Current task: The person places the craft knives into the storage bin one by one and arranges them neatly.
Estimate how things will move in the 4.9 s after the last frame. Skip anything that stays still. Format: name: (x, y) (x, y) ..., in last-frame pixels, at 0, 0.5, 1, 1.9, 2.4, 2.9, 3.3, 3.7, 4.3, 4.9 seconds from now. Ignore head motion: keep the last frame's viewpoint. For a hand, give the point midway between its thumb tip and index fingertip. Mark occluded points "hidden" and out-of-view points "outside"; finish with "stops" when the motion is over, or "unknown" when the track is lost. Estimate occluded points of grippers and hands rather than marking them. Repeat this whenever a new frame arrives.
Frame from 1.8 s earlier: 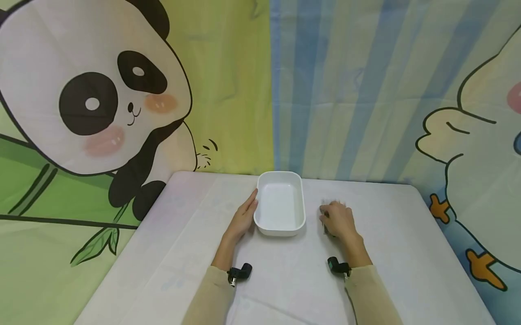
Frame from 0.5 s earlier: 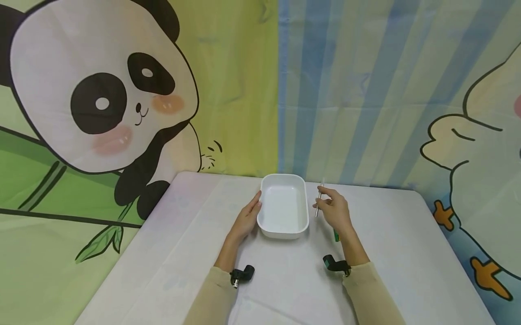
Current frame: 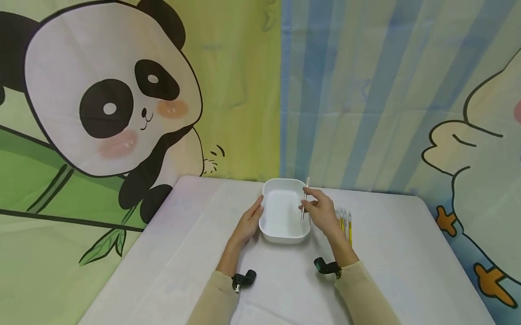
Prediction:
silver craft knife: (305, 199) (291, 202) (284, 203) (274, 207) (273, 212) (272, 215) stops
right hand: (301, 194) (286, 197) (280, 198) (269, 202) (269, 207) (267, 213) (265, 217) (263, 218) (264, 217) (265, 206)

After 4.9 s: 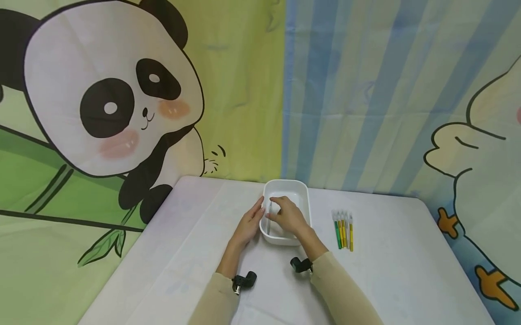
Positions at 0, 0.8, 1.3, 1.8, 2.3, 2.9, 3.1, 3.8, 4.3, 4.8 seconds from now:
right hand: (266, 207) (290, 198) (307, 196) (315, 197) (322, 198) (326, 202) (329, 205) (330, 214) (324, 225) (322, 227)

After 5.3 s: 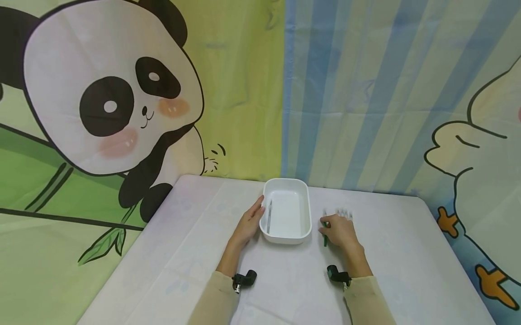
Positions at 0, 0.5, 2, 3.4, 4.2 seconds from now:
green craft knife: (326, 229) (324, 227) (322, 208) (301, 197) (286, 196)
right hand: (319, 226) (320, 222) (319, 203) (296, 195) (281, 194)

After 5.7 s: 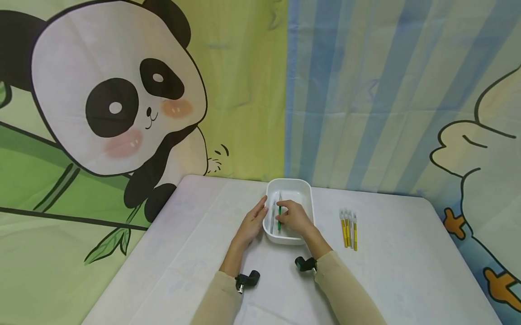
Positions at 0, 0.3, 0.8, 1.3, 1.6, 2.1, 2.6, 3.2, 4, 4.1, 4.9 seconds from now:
right hand: (274, 212) (274, 214) (273, 216) (273, 217) (273, 218) (277, 205) (291, 192) (309, 192) (330, 202) (331, 202) (334, 213)

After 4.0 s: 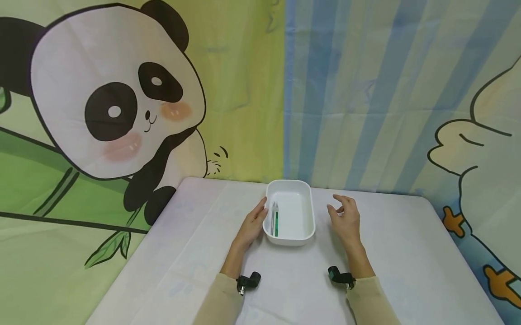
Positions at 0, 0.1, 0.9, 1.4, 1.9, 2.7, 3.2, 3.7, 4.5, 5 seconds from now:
gold craft knife: hidden hidden hidden (343, 230) (341, 229) (336, 217) (331, 211) (320, 205) (303, 205) (296, 205)
right hand: (330, 202) (330, 203) (334, 213) (336, 215) (337, 222) (332, 213) (328, 206) (317, 202) (299, 201) (292, 199)

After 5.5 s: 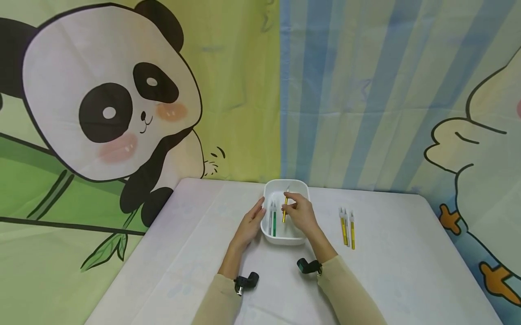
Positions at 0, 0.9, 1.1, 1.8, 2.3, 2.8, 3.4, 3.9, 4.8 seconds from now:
gold craft knife: (286, 206) (282, 213) (282, 214) (282, 218) (277, 219) stops
right hand: (282, 200) (278, 211) (277, 212) (276, 217) (275, 221) (277, 213) (281, 198) (293, 195) (320, 199)

